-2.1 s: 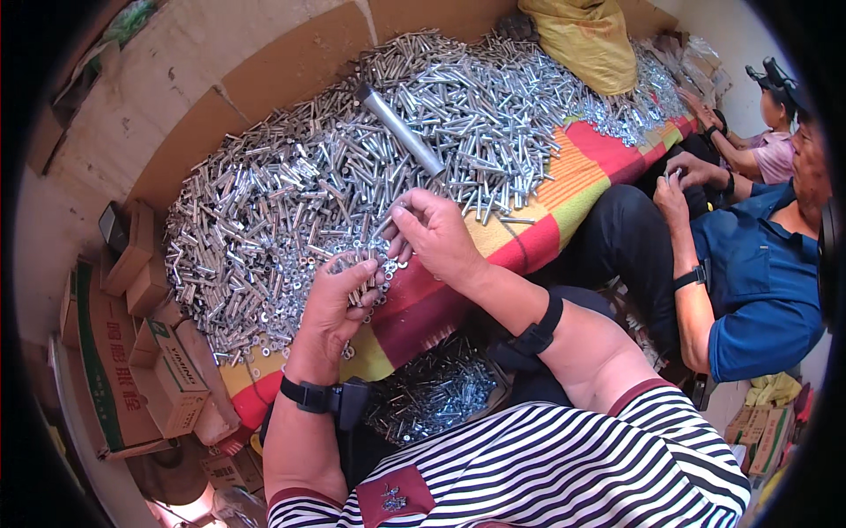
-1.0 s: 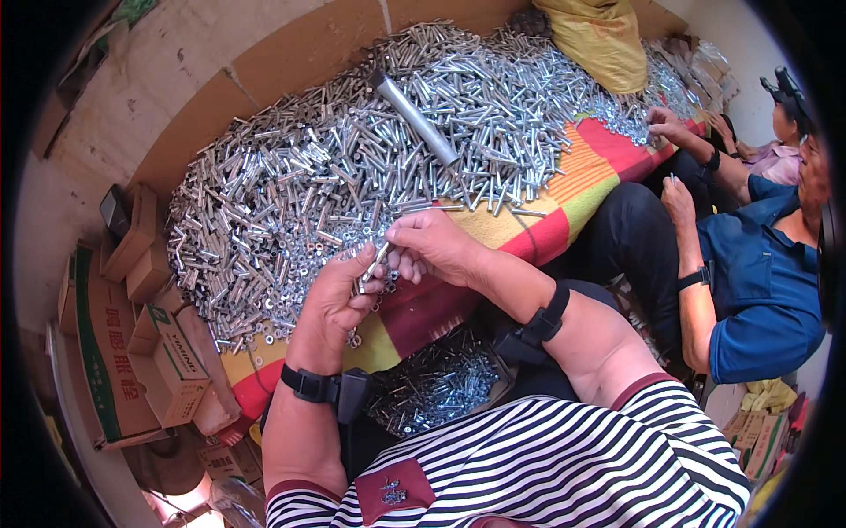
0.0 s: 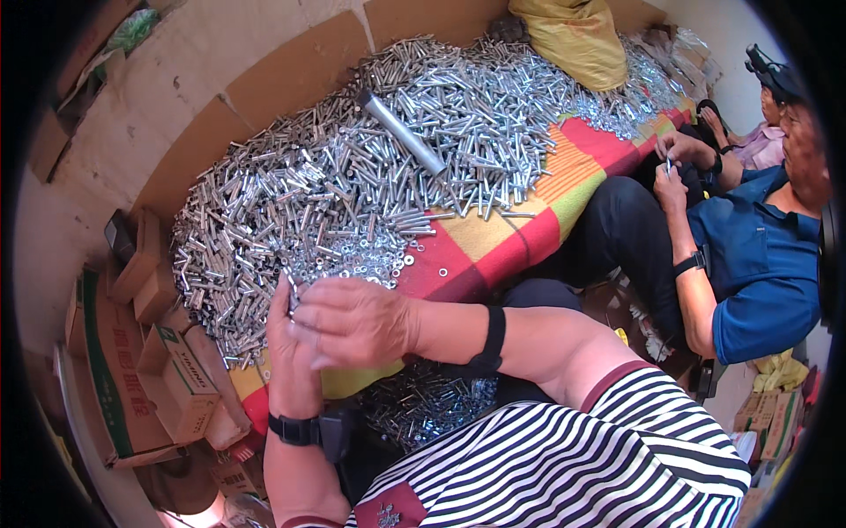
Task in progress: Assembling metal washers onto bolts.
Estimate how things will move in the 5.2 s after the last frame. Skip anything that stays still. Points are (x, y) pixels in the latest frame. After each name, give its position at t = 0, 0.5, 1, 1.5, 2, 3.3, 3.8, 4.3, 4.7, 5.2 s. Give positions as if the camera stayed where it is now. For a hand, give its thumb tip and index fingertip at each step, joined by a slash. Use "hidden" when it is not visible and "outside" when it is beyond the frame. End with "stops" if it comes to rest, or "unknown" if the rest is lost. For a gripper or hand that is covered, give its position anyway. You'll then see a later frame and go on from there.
bunch of steel bolts: (340, 302) (331, 329) (323, 355) (300, 305) (353, 323) (332, 314) (335, 325) (329, 325) (319, 322) (317, 326)
small metal washer: hidden hidden hidden hidden hidden hidden (366, 298) (363, 309) (354, 314) hidden
left hand: (284, 278)/(297, 281) (283, 357)/(291, 339) (344, 351)/(343, 350) (326, 303)/(324, 305) (377, 328)/(372, 326) (363, 321)/(355, 316) (363, 326)/(356, 319) (357, 330)/(355, 322) (347, 328)/(343, 320) (351, 330)/(345, 325)
right hand: (321, 358)/(300, 326) (281, 395)/(284, 362) (443, 259)/(450, 248) (389, 289)/(391, 278) (382, 279)/(386, 269) (400, 289)/(401, 284) (367, 295)/(368, 294) (373, 306)/(361, 304) (358, 308)/(355, 306) (370, 278)/(337, 290)

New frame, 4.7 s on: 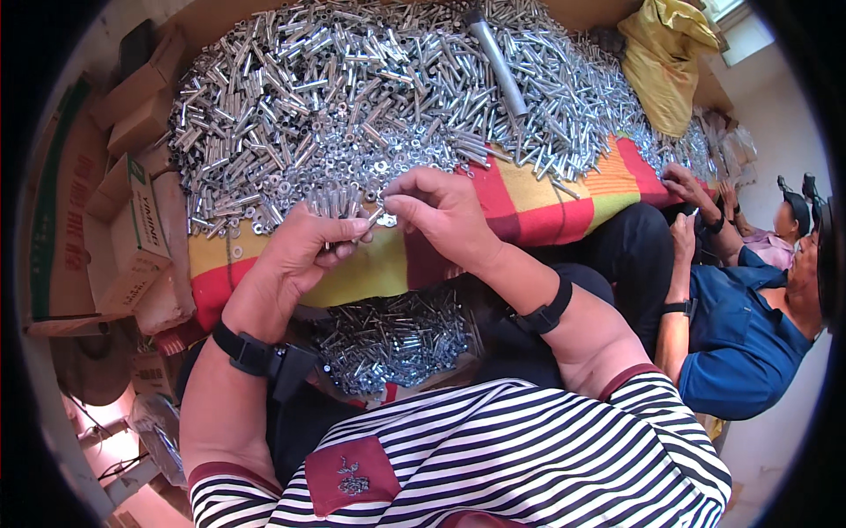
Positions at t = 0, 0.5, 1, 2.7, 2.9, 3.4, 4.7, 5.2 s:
bunch of steel bolts: (334, 206) (327, 211) (331, 243) (318, 220) (333, 211) (341, 206) (348, 219) (330, 247)
left hand: (367, 224)/(363, 214) (367, 229)/(359, 222) (352, 232)/(352, 245) (349, 225)/(344, 222) (366, 222)/(360, 216) (373, 222)/(368, 213) (383, 239)/(376, 228) (362, 256)/(351, 253)
right hand: (391, 206)/(386, 203) (437, 172)/(380, 174) (405, 227)/(409, 216) (393, 185)/(403, 181) (386, 201)/(381, 195) (381, 191)/(395, 199) (388, 174)/(389, 189) (413, 198)/(408, 192)

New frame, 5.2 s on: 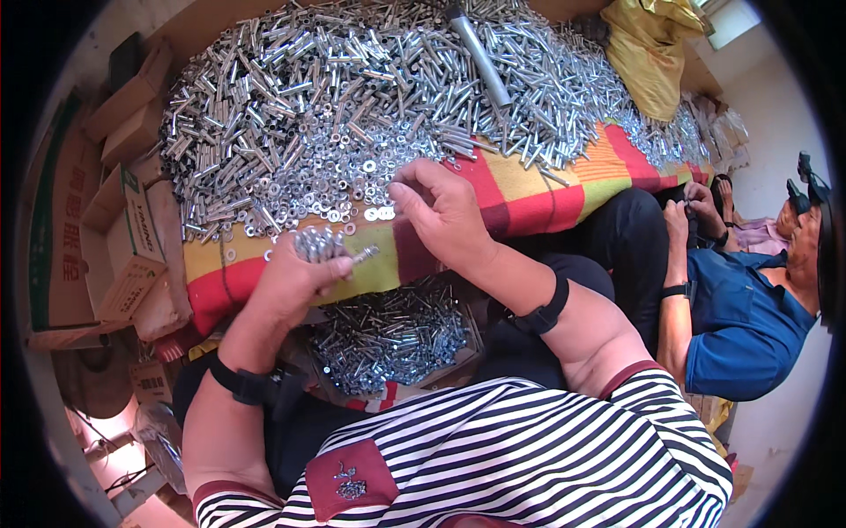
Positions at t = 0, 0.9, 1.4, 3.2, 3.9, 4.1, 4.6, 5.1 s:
bunch of steel bolts: (319, 246) (322, 230) (349, 275) (332, 221) (318, 217) (325, 215) (322, 210) (327, 204)
small metal washer: hidden hidden hidden hidden hidden hidden (389, 183) (369, 198)
left hand: (350, 253)/(339, 250) (359, 242)/(350, 230) (373, 299)/(368, 289) (356, 232)/(350, 225) (348, 225)/(340, 217) (354, 223)/(346, 214) (358, 220)/(350, 211) (355, 213)/(353, 207)
right hand: (397, 192)/(393, 187) (378, 224)/(383, 212) (403, 190)/(410, 186) (395, 211)/(399, 208) (401, 195)/(406, 193) (397, 196)/(406, 196) (394, 184)/(401, 178) (383, 194)/(369, 186)

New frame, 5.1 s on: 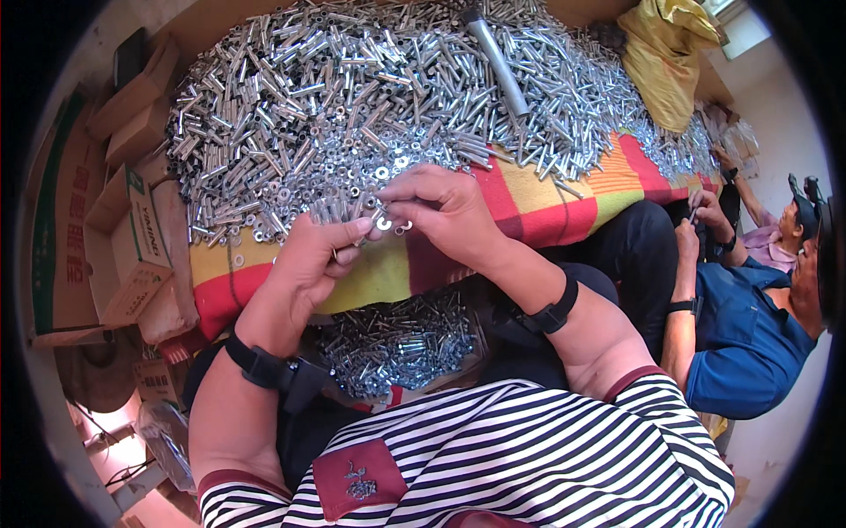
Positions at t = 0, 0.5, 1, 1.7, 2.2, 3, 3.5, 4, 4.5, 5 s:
bunch of steel bolts: (338, 211) (339, 202) (318, 218) (347, 223) (354, 239) (340, 222) (347, 223) (345, 214) (346, 208) (315, 218)
small metal washer: (382, 207) (375, 189) hidden hidden hidden hidden hidden hidden hidden hidden
left hand: (367, 222)/(365, 215) (373, 217)/(366, 208) (351, 239)/(341, 230) (369, 234)/(367, 229) (385, 256)/(382, 248) (374, 231)/(369, 225) (378, 230)/(374, 225) (378, 225)/(376, 223) (380, 224)/(375, 221) (343, 224)/(341, 219)
right hand: (397, 204)/(382, 195) (380, 189)/(392, 199) (403, 207)/(387, 197) (407, 227)/(410, 218) (406, 232)/(414, 240) (438, 205)/(443, 202) (409, 202)/(412, 206) (397, 210)/(392, 207) (382, 199)/(400, 207) (432, 202)/(385, 181)

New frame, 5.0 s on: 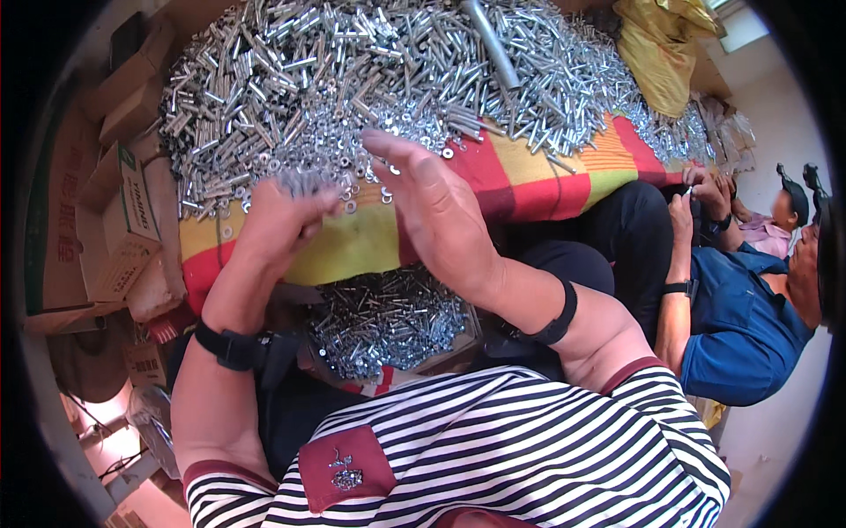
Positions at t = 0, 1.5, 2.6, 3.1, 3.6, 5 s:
bunch of steel bolts: (304, 183) (325, 175) (334, 173) (308, 169) (311, 210) (304, 213)
left hand: (332, 189)/(330, 185) (357, 184)/(353, 176) (364, 184)/(357, 180) (346, 175)/(341, 172) (330, 193)/(341, 202) (334, 220)/(336, 209)
right hand: (421, 157)/(375, 142) (399, 164)/(397, 160) (378, 165)/(387, 172) (413, 155)/(371, 142) (409, 176)/(408, 172) (350, 194)/(349, 199)

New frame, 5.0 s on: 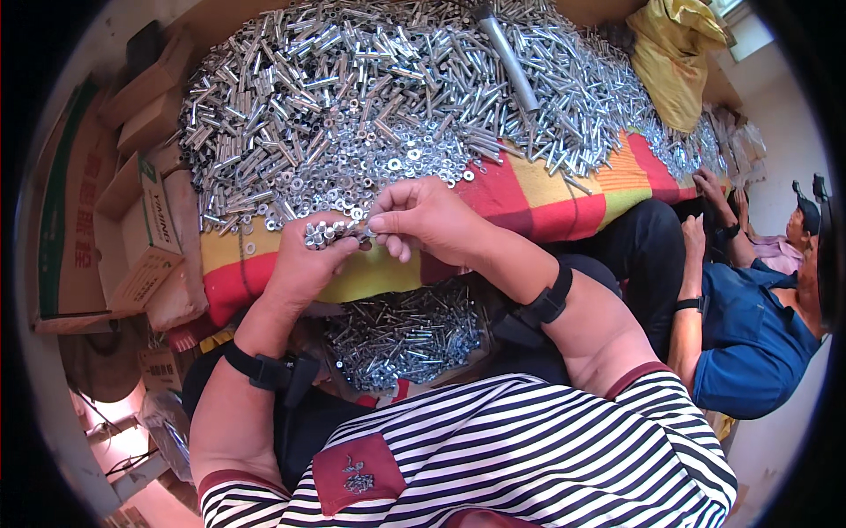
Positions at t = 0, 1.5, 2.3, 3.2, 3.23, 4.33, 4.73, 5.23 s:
bunch of steel bolts: (328, 235) (346, 218) (311, 249) (346, 215) (348, 217) (317, 212) (340, 207) (326, 192)
left hand: (357, 243)/(359, 231) (374, 233)/(372, 224) (339, 251)/(341, 250) (371, 220)/(367, 214) (372, 223)/(368, 215) (348, 215)/(340, 208) (360, 213)/(359, 209) (356, 197)/(349, 192)
right hand: (374, 219)/(373, 224) (373, 164)/(366, 172) (375, 216)/(375, 212) (392, 200)/(395, 198) (391, 201)/(394, 200) (372, 184)/(378, 185) (383, 191)/(382, 187) (366, 177)/(381, 185)

